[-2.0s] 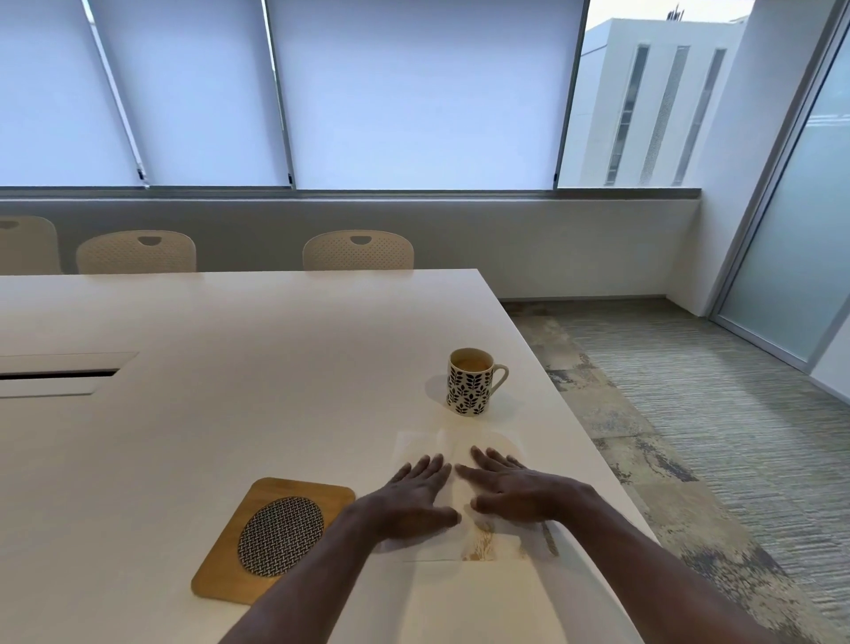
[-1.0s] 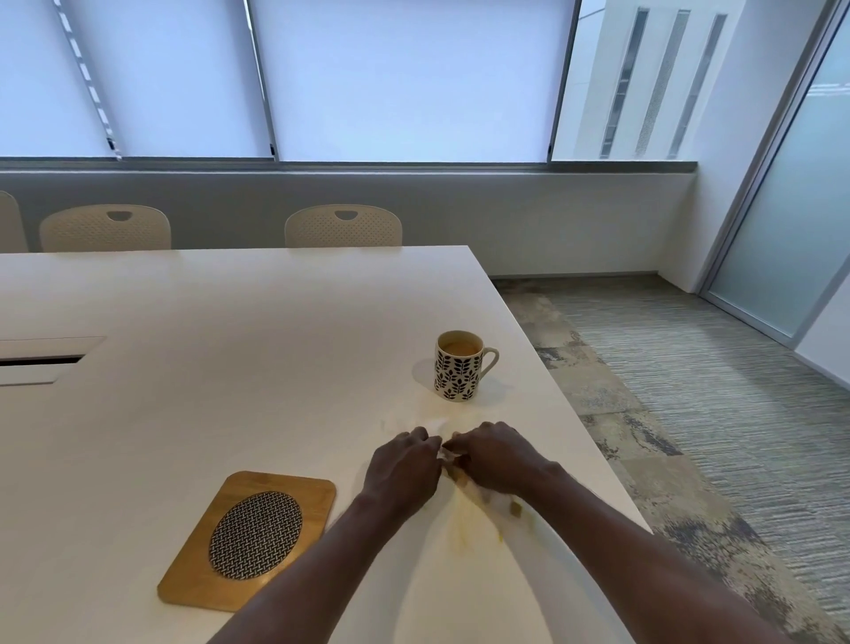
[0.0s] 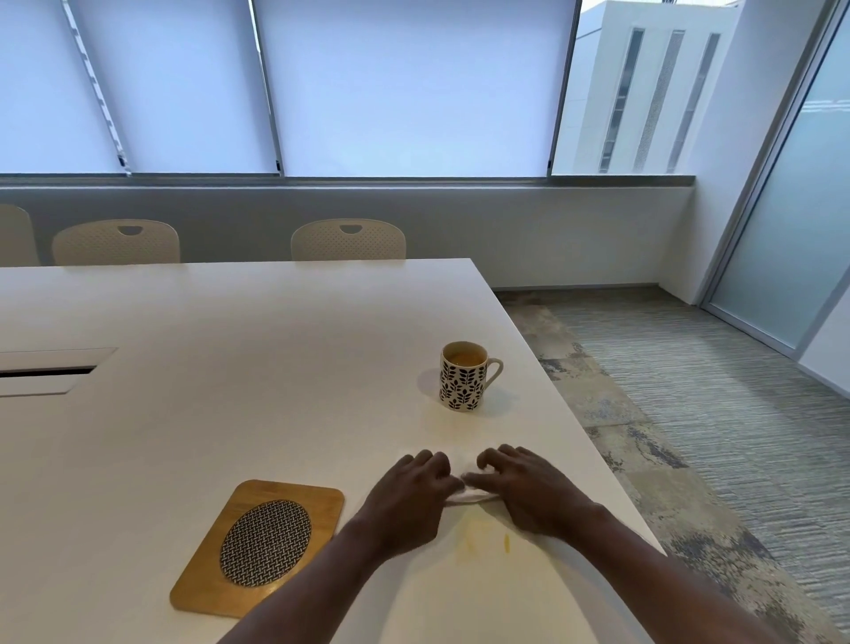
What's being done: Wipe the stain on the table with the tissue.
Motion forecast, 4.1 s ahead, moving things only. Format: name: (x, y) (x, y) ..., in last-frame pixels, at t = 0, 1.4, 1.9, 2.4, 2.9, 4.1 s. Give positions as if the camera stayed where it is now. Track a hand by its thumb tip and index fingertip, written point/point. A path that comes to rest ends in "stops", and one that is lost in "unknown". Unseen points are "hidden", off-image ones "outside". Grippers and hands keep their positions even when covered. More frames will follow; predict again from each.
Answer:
white paper tissue: (470, 483) (483, 524) (500, 497) (489, 486) (469, 488) (523, 480)
left hand: (446, 501)/(463, 481) (459, 548)/(481, 494) (478, 517)/(497, 472) (462, 506)/(487, 465) (430, 516)/(460, 469) (493, 508)/(507, 468)
right hand: (496, 496)/(465, 476) (513, 570)/(480, 513) (526, 526)/(499, 481) (510, 510)/(487, 468) (481, 524)/(468, 472) (534, 495)/(532, 464)

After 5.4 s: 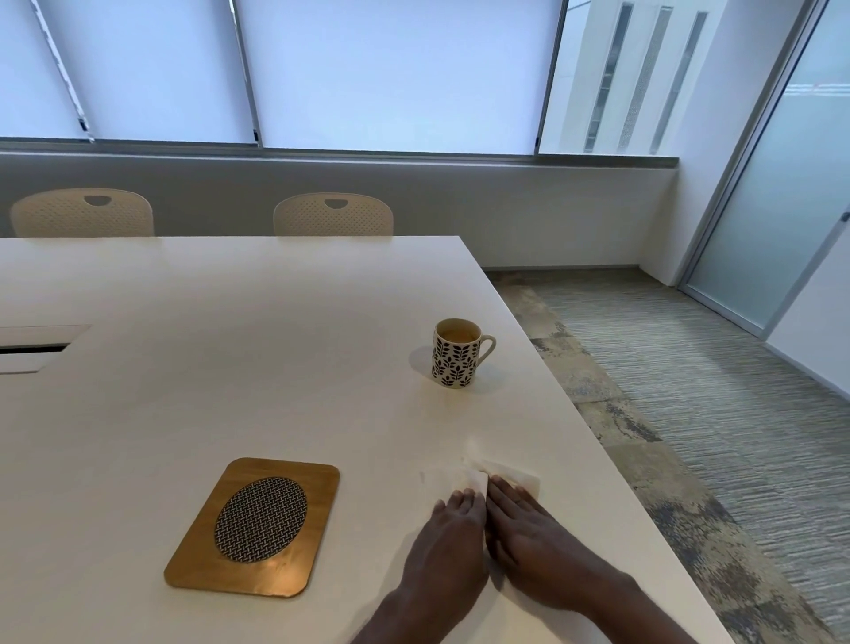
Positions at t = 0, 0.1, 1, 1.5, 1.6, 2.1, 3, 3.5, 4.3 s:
white paper tissue: (485, 487) (497, 485) (463, 467) (445, 434) (445, 429) (454, 429) (495, 420) (573, 426) (754, 551)
left hand: (466, 522)/(479, 470) (476, 525)/(489, 472) (459, 462)/(466, 445) (443, 434)/(449, 425) (444, 429)/(453, 423) (459, 428)/(450, 412) (491, 423)/(485, 409) (562, 416)/(555, 399) (734, 552)/(740, 508)
right hand: (488, 541)/(472, 516) (500, 543)/(486, 512) (475, 455)/(458, 457) (446, 438)/(446, 408) (450, 435)/(444, 411) (468, 418)/(461, 415) (502, 416)/(497, 400) (567, 429)/(572, 419) (764, 560)/(770, 516)

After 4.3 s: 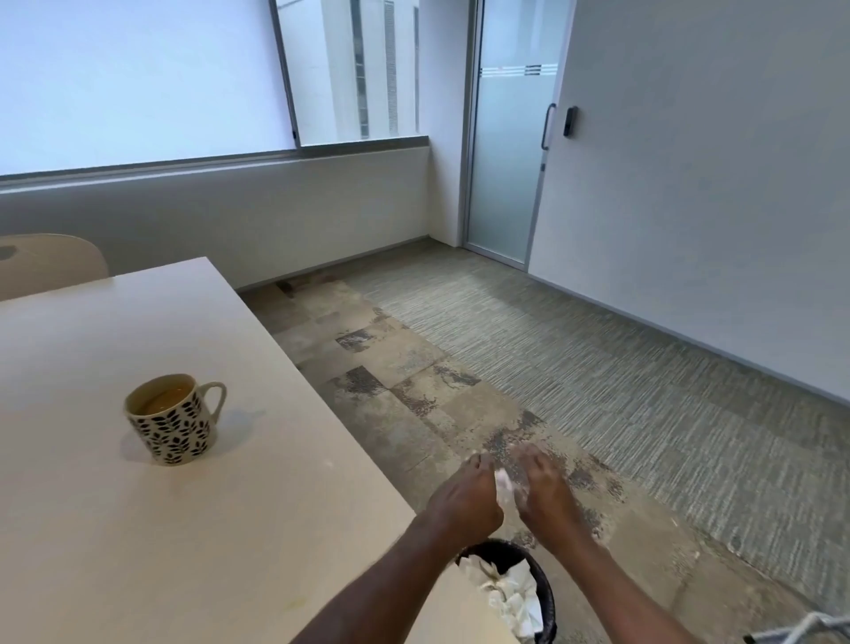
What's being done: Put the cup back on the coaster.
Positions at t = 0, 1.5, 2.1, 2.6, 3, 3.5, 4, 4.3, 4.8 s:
square wooden coaster with dark mesh circle: outside outside outside outside outside (93, 621) (151, 583) stops
left hand: (484, 501)/(485, 454) (160, 524)/(124, 478) outside outside outside outside/(8, 637) (71, 583)/(60, 582) (100, 483)/(70, 482) (174, 414)/(135, 404)
right hand: (515, 486)/(511, 445) (176, 506)/(187, 464) outside/(36, 585) outside outside (120, 578)/(141, 567) (174, 534)/(191, 527) (208, 425)/(229, 405) (206, 385)/(210, 380)

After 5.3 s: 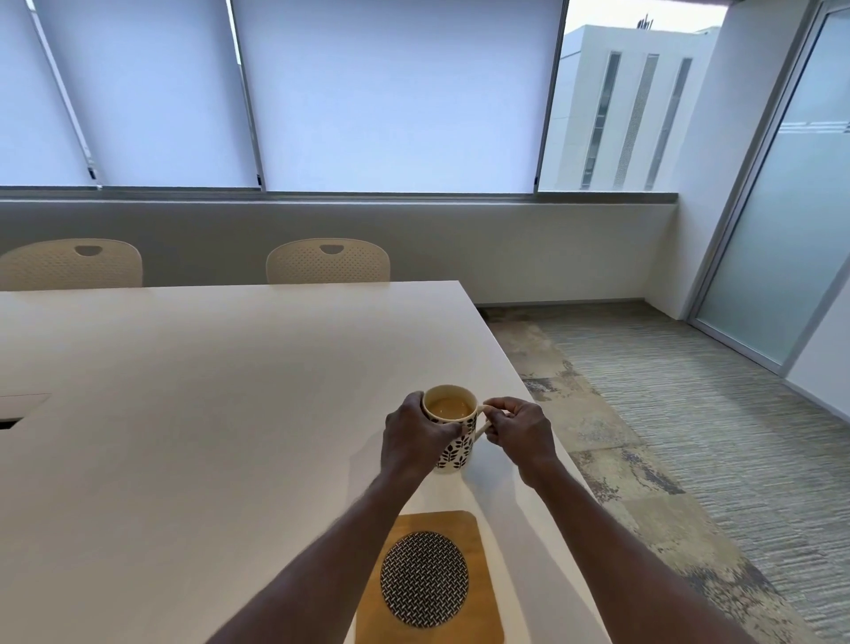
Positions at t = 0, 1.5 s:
black and white patterned mug: (450, 428) (433, 549)
left hand: (468, 425)/(435, 402) (459, 560)/(415, 509)
right hand: (486, 409)/(482, 406) (485, 518)/(478, 517)

